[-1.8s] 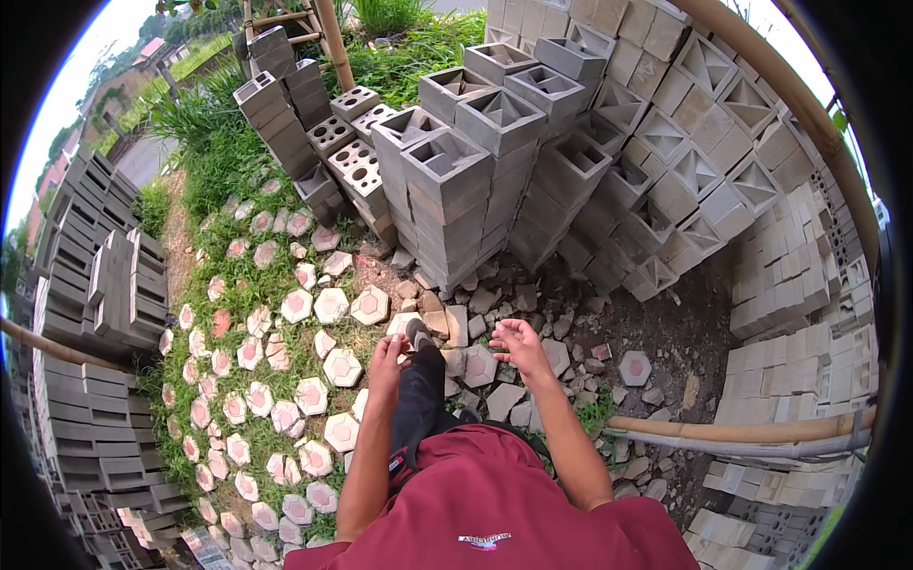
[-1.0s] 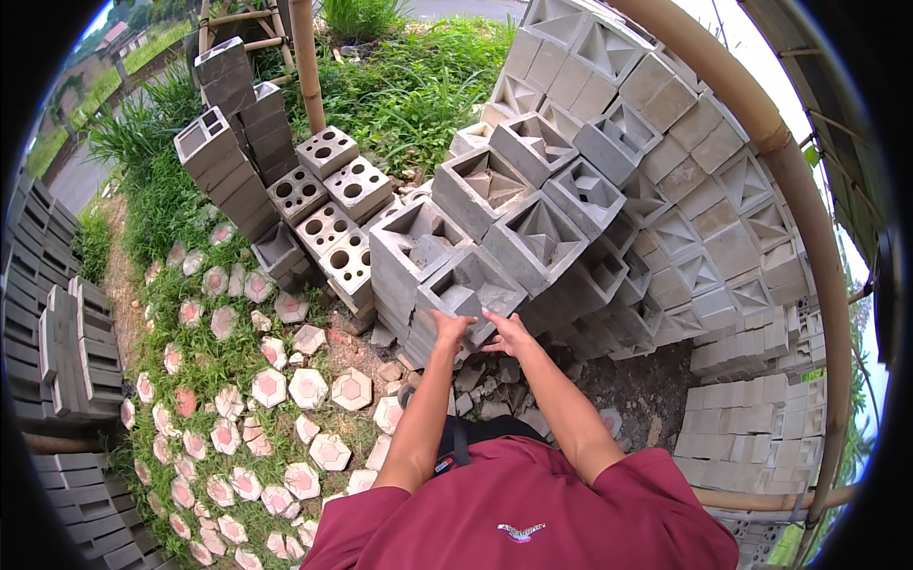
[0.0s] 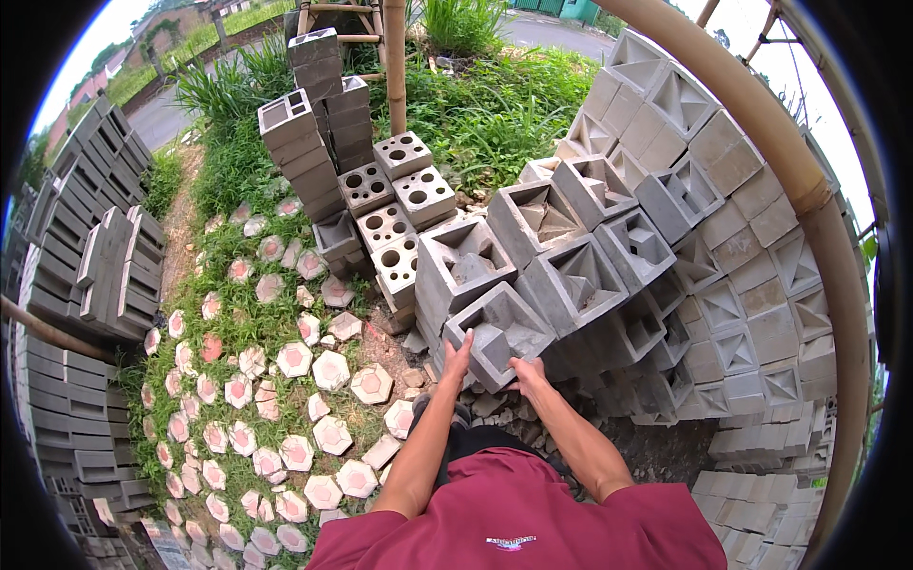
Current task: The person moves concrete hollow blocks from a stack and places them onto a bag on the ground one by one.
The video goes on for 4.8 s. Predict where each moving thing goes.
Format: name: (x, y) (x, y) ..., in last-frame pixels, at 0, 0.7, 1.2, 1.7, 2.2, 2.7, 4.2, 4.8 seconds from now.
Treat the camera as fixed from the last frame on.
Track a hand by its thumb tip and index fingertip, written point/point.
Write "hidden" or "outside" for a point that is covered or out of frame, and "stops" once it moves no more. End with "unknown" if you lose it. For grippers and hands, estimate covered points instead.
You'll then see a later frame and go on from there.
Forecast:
gray square concrete hollow block: (499, 335) (390, 433) (281, 532) outside outside outside outside outside
left hand: (472, 333)/(450, 336) (389, 469)/(377, 454) (305, 557)/(299, 548) outside outside outside outside outside
right hand: (510, 363)/(517, 357) (424, 425)/(409, 401) (288, 516)/(264, 499) (229, 566)/(212, 553) outside/(167, 567) outside outside outside

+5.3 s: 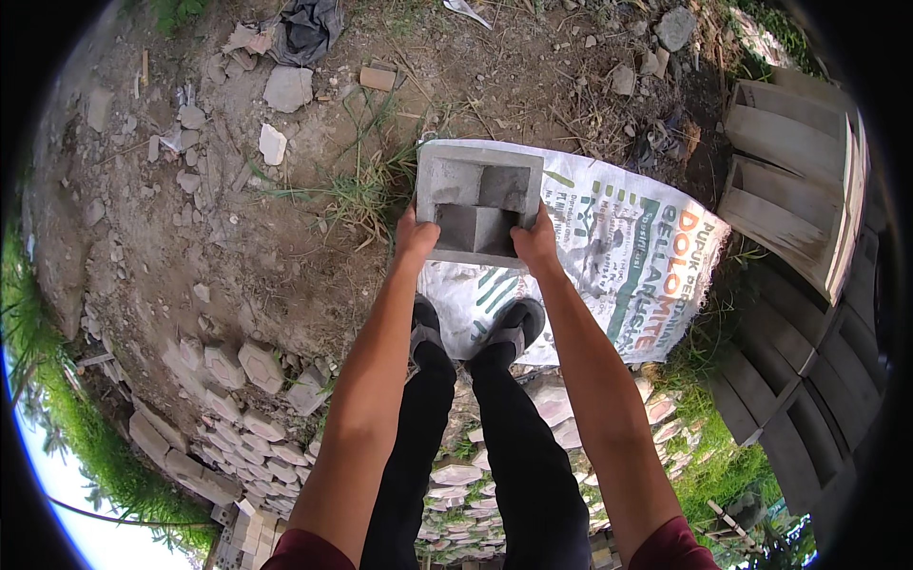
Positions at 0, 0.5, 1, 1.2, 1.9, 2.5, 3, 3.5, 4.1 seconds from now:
left hand: (431, 230)/(425, 200) (432, 228)/(424, 197) (428, 240)/(418, 213) (426, 297)/(426, 261) unknown
right hand: (518, 230)/(531, 198) (520, 225)/(534, 189) (510, 236)/(541, 203) (523, 292)/(562, 250) unknown

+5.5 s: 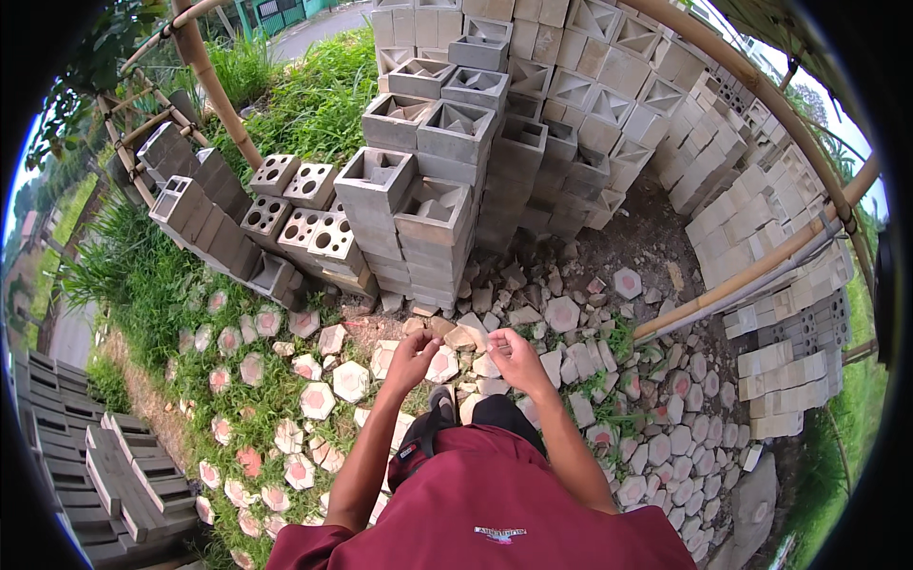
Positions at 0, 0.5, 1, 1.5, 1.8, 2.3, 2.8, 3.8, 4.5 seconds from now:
gray square concrete hollow block: (434, 208) (434, 208) (437, 222) (436, 220) (443, 216) (392, 272) (355, 439) outside outside
left hand: (439, 343)/(441, 343) (424, 255)/(424, 263) (424, 231)/(417, 252) (422, 233)/(419, 247) (425, 236)/(422, 248) (370, 342)/(386, 326) (398, 487)/(387, 472) outside outside
right hand: (492, 349)/(494, 341) (480, 230)/(489, 230) (451, 207)/(469, 216) (454, 213)/(460, 221) (468, 209)/(467, 208) (403, 242)/(400, 242) (325, 412)/(317, 414) outside outside

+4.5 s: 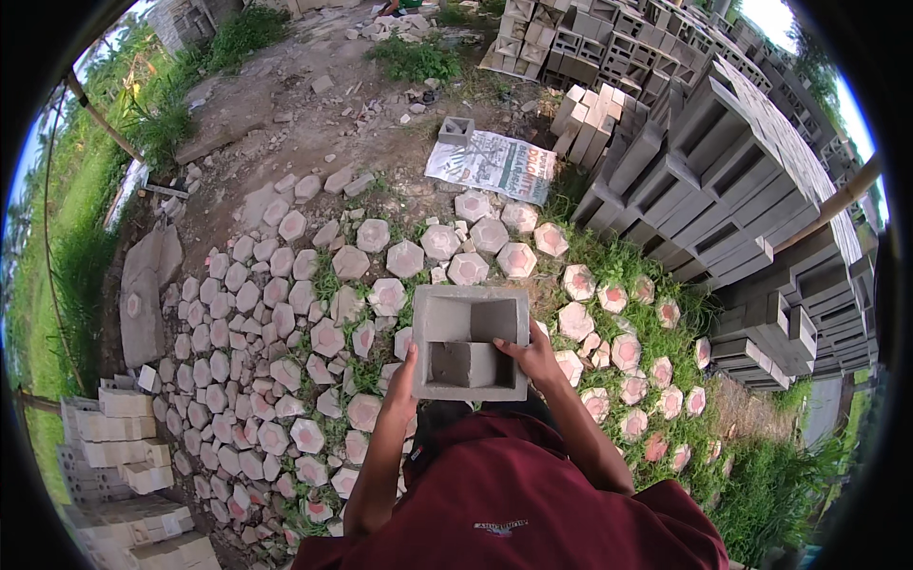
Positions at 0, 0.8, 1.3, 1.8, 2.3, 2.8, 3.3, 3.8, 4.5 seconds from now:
gray square concrete hollow block: (471, 342) (439, 136) (436, 103) (430, 112) (438, 162) (450, 159) (452, 161) (451, 147) (454, 138)
left hand: (413, 346)/(427, 347) (414, 161)/(415, 164) (413, 111)/(412, 121) (413, 114)/(410, 123) (421, 170)/(419, 176) (436, 165)/(433, 169) (436, 165)/(435, 168) (439, 149)/(436, 148) (446, 79)/(449, 82)
right hand: (499, 342)/(513, 313) (466, 138)/(468, 125) (456, 106)/(465, 102) (445, 117)/(457, 117) (452, 160)/(461, 159) (462, 159)/(470, 157) (464, 160)/(472, 157) (462, 152)/(468, 151) (474, 88)/(476, 92)

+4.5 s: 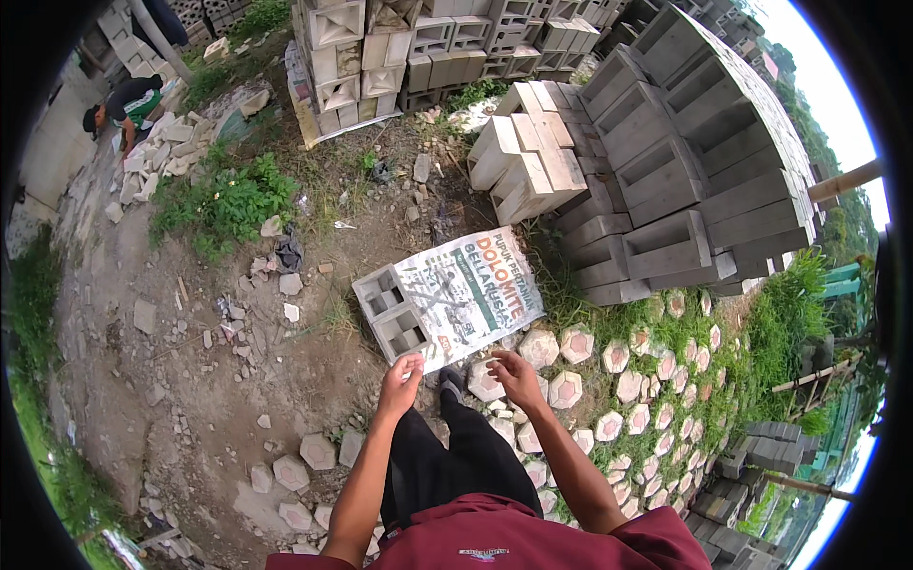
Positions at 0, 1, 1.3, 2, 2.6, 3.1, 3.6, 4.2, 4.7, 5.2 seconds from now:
left hand: (420, 368)/(421, 360) (584, 493)/(582, 490) (631, 539)/(628, 536) (679, 550)/(675, 549) (697, 561)/(694, 560) outside outside outside outside (733, 559)/(732, 556)
right hand: (495, 364)/(492, 357) (571, 549)/(572, 544) outside outside outside outside outside outside outside outside

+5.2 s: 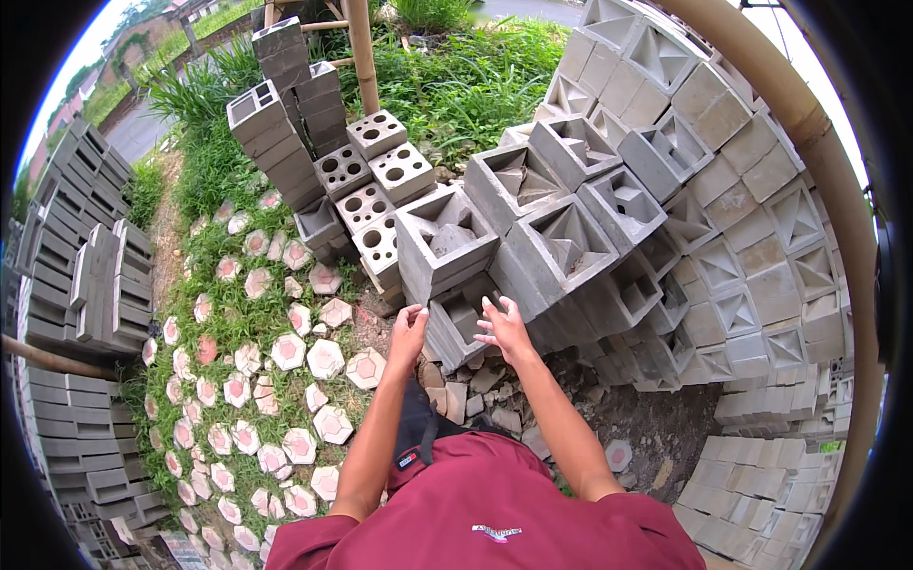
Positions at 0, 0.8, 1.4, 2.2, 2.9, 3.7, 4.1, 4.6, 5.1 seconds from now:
gray square concrete hollow block: (447, 234) (452, 242) (419, 266) (314, 388) (274, 525) outside outside outside outside
left hand: (426, 310)/(423, 304) (426, 224)/(424, 218) (388, 244)/(390, 251) (300, 432)/(285, 417) (293, 566)/(285, 558) outside outside outside outside
right hand: (485, 299)/(501, 298) (444, 268)/(466, 268) (434, 300)/(448, 284) (346, 341)/(338, 341) (248, 486)/(255, 478) outside/(206, 569) outside outside outside

